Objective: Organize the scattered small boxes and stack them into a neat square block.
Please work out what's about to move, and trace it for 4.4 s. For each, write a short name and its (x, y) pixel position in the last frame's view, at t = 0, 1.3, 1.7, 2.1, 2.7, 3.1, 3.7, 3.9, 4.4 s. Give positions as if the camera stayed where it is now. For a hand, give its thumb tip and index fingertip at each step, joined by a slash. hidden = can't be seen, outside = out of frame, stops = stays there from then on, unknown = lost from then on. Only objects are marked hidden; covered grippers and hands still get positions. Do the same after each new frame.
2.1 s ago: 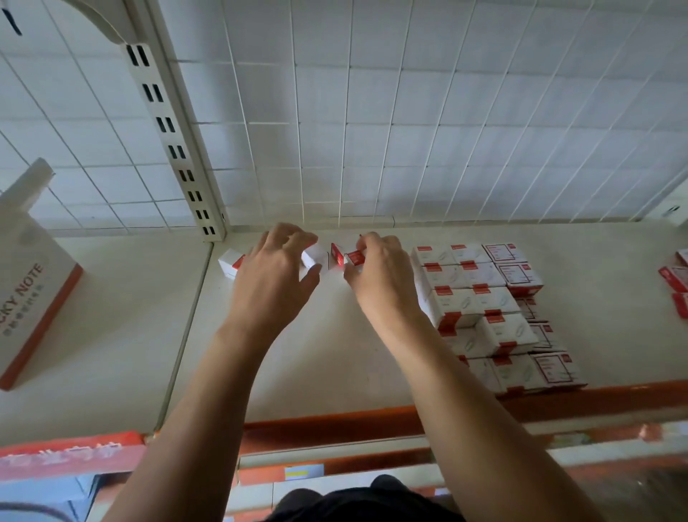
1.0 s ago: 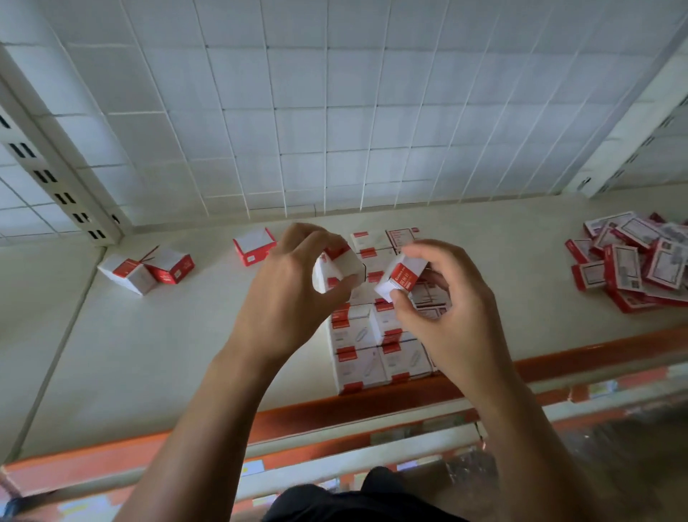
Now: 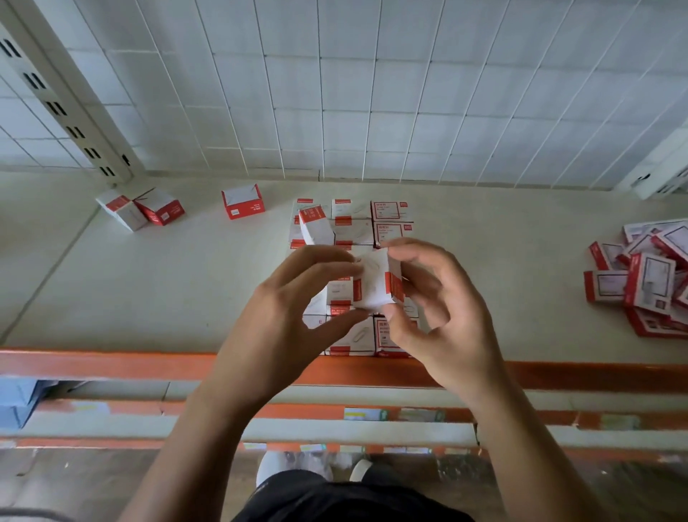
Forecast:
white paper clip box: (376, 280) (301, 292) (308, 292) stops
white paper clip box: (316, 227) (316, 227) (316, 227) (313, 228) (308, 246) (317, 256) (346, 324) stops
left hand: (363, 311)/(357, 270) (266, 279)/(270, 253) (281, 255)/(277, 226) (325, 248)/(315, 195) (316, 279)/(301, 221) (317, 288)/(305, 236) (287, 295)/(292, 275) (291, 297)/(294, 280) (298, 306)/(307, 294)
right hand: (381, 311)/(390, 254) (302, 302)/(311, 290) (314, 281)/(329, 289) (336, 263)/(336, 260) (327, 250)/(331, 236) (309, 272)/(327, 239) (344, 344)/(340, 307) (344, 348)/(337, 317) (345, 345)/(344, 324)

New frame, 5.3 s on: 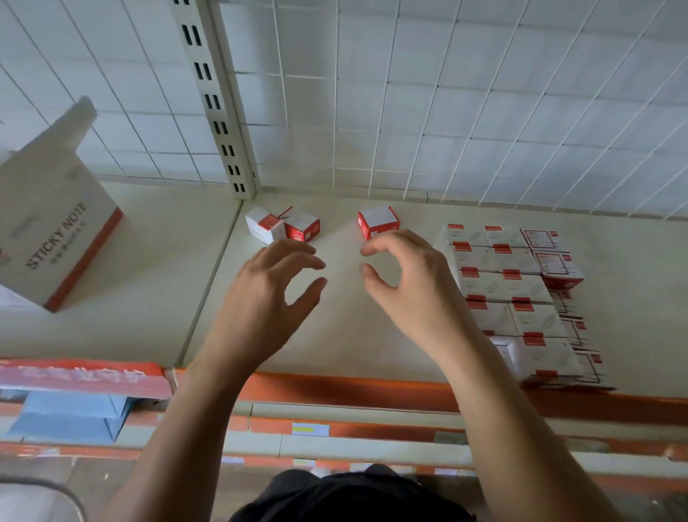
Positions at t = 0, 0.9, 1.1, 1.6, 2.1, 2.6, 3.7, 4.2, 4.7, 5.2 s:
white paper clip box: (265, 225) (277, 246) (280, 252) (413, 258) (489, 281) (502, 292) hidden (495, 262) (495, 262) (496, 270)
red-sided paper clip box: (378, 222) (366, 221) (371, 225) (518, 260) (566, 294) (573, 281) (562, 309) (639, 299) (570, 295) (583, 294)
left hand: (322, 281)/(320, 269) (292, 254)/(286, 230) (300, 261)/(291, 234) (438, 275)/(430, 239) (511, 295)/(508, 261) (548, 295)/(539, 264) (557, 330)/(549, 280) (614, 321)/(603, 280) (594, 298)/(591, 274) (521, 286)/(494, 240)
right hand: (365, 267)/(366, 254) (360, 221)/(375, 208) (360, 229)/(375, 212) (492, 268)/(516, 238) (544, 309)/(565, 272) (581, 296)/(585, 267) (581, 335)/(582, 291) (636, 321)/(638, 288) (582, 316)/(587, 288) (584, 286)/(581, 257)

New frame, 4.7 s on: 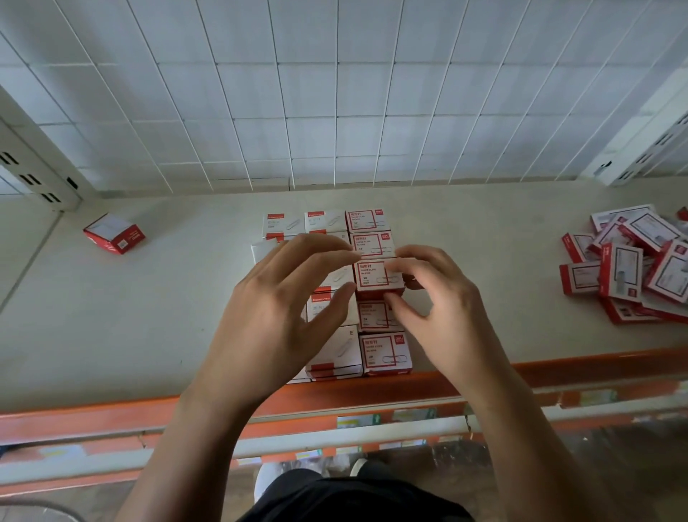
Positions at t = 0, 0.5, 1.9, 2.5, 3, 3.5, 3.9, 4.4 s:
white paper clip box: (264, 252) (269, 264) (258, 306) (258, 333) (266, 353) (277, 355) (283, 355) (283, 355)
left hand: (348, 284)/(352, 258) (285, 279)/(267, 231) (232, 312)/(234, 265) (252, 362)/(250, 302) (232, 368)/(230, 311) (250, 373)/(257, 342) (272, 377)/(274, 349) (236, 352)/(243, 332)
right hand: (389, 296)/(392, 267) (360, 269)/(359, 238) (273, 312)/(270, 263) (255, 354)/(263, 304) (276, 373)/(273, 337) (291, 376)/(294, 336) (332, 370)/(328, 335) (290, 325)/(293, 299)

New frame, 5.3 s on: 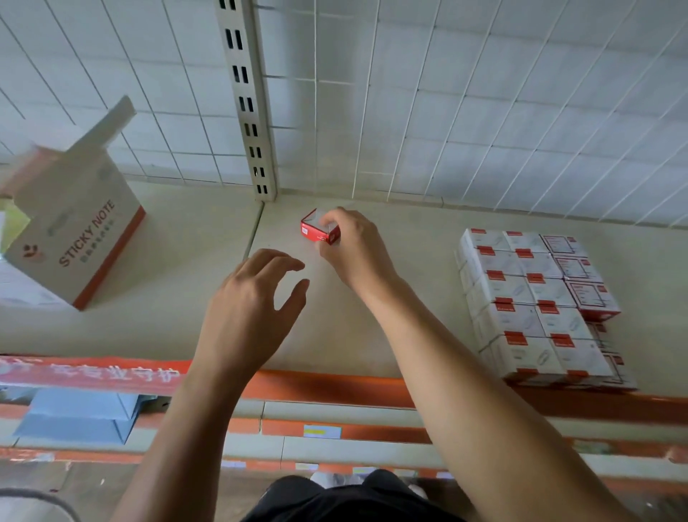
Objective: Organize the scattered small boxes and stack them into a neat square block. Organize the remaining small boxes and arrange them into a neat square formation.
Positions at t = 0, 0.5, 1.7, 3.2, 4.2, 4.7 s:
red-sided paper clip box: (319, 227) (384, 247) (569, 290) (620, 307) (605, 327) (595, 325)
left hand: (303, 282)/(300, 268) (361, 288)/(362, 262) (559, 307)/(553, 255) (618, 326)/(626, 273) (601, 341)/(573, 308) (609, 344)/(578, 309)
right hand: (325, 242)/(324, 226) (390, 269)/(398, 246) (583, 302)/(582, 261) (630, 325)/(628, 298) (624, 348)/(606, 322) (612, 344)/(600, 320)

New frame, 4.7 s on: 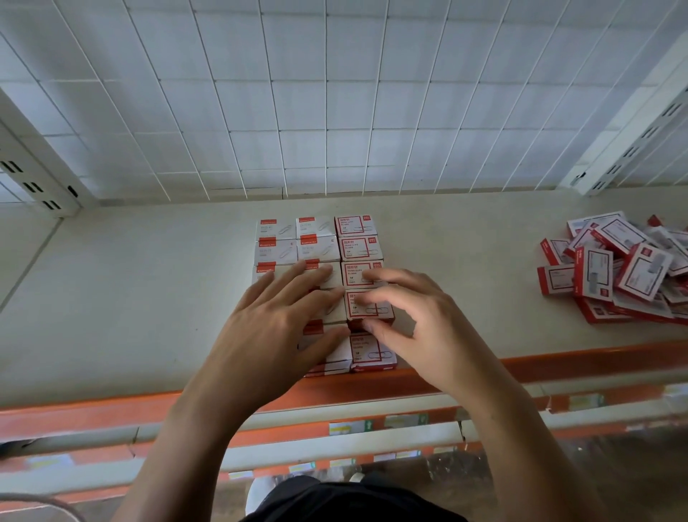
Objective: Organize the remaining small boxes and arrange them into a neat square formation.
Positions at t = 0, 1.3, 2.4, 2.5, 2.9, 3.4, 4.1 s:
red-sided paper clip box: (369, 305) (352, 305) stops
flat red and white staple box: (595, 273) (595, 273) (609, 279) (607, 278) (552, 281) (471, 316) (479, 310)
flat red and white staple box: (644, 271) (644, 271) (661, 273) (652, 272) (619, 265) (518, 286) (522, 293)
left hand: (343, 325)/(340, 291) (472, 344)/(477, 312) (605, 303)/(613, 251) (604, 303)/(608, 251) (550, 310)/(544, 251) (485, 338)/(463, 284) (493, 315)/(505, 283)
right hand: (368, 323)/(362, 300) (523, 340)/(527, 314) (646, 300)/(665, 250) (632, 298)/(653, 247) (602, 288)/(618, 242) (511, 309)/(518, 257) (541, 298)/(530, 274)

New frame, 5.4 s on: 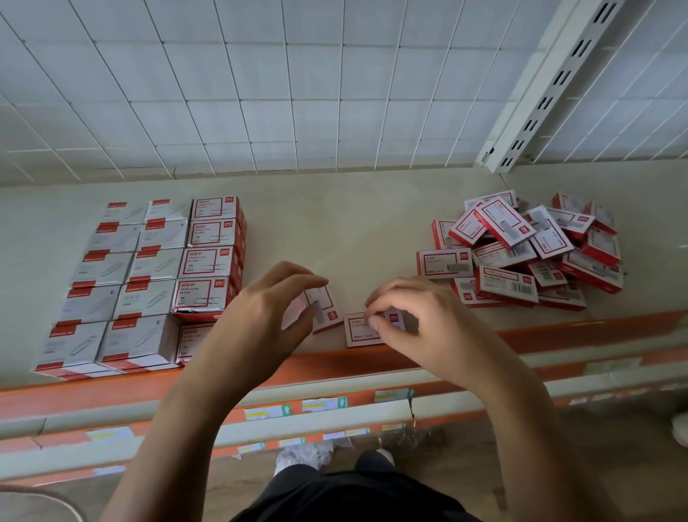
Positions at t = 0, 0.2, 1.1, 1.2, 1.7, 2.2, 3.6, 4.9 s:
flat red and white staple box: (320, 308) (317, 304) (300, 320) (305, 328) (324, 331) stops
flat red and white staple box: (372, 328) (351, 328) (351, 328) (351, 328) (373, 326) (374, 328) (383, 330) (383, 330)
flat red and white staple box: (445, 264) (445, 264) (445, 264) (445, 264) (445, 264) (445, 264) (449, 262) (322, 298)
flat staple box with barcode: (506, 285) (506, 285) (506, 285) (506, 285) (506, 285) (506, 285) (498, 286) (374, 275)
left hand: (312, 309)/(326, 282) (301, 307)/(315, 278) (265, 291)/(280, 268) (272, 297)/(287, 274) (333, 325)/(328, 301) (342, 330)/(343, 308) (434, 283)/(440, 246) (336, 298)/(339, 257)
right hand: (372, 319)/(364, 313) (341, 308)/(340, 288) (316, 331)/(301, 303) (316, 337)/(302, 310) (367, 324)/(358, 299) (371, 325)/(362, 304) (496, 299)/(495, 269) (374, 290)/(366, 262)

